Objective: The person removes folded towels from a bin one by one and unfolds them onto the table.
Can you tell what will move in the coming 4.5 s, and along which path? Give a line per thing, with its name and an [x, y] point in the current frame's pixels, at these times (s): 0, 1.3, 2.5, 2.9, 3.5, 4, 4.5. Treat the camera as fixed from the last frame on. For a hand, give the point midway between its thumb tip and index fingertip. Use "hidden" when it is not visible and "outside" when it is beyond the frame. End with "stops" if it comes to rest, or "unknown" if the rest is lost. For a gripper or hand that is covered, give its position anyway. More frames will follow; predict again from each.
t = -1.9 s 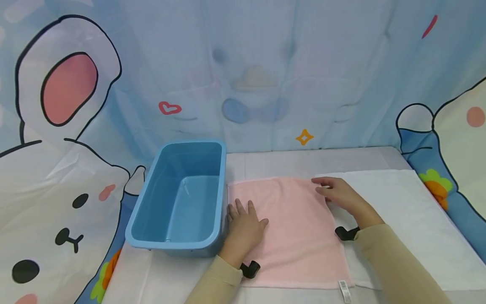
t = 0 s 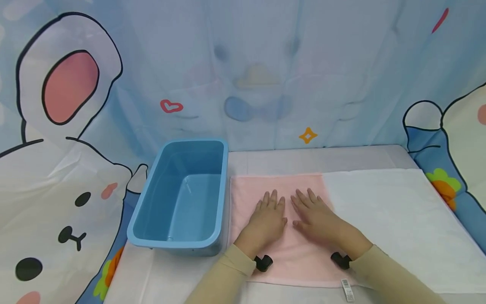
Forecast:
left hand: [297, 205] [296, 210] [286, 191] [283, 187] [280, 185] [282, 189] [293, 216]
right hand: [305, 207] [293, 217] [299, 194] [300, 189] [302, 187] [303, 185] [302, 214]

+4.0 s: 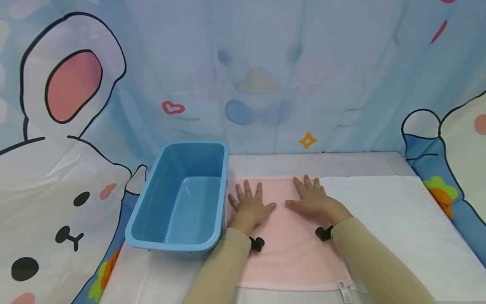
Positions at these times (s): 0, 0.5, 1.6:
left hand: [281, 192] [292, 220] unknown
right hand: [302, 189] [301, 218] unknown

